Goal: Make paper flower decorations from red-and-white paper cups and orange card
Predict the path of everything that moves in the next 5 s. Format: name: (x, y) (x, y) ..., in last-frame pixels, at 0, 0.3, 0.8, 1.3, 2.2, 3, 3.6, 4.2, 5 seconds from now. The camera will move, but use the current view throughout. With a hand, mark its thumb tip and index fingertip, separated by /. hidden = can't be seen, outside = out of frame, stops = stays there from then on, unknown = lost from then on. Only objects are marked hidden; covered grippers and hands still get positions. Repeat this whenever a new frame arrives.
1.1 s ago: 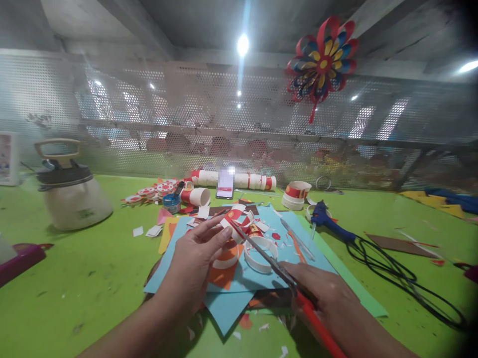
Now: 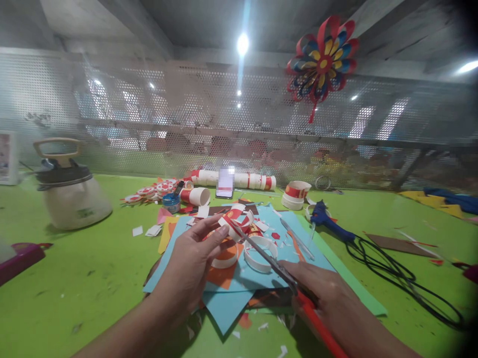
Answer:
right hand: (284, 292)/(270, 269) (286, 288)/(270, 272) (285, 290)/(270, 271) (288, 286)/(270, 273) (288, 287)/(270, 273) (283, 288)/(268, 271) (286, 287)/(270, 272) (283, 291)/(274, 285) (284, 291)/(274, 286)

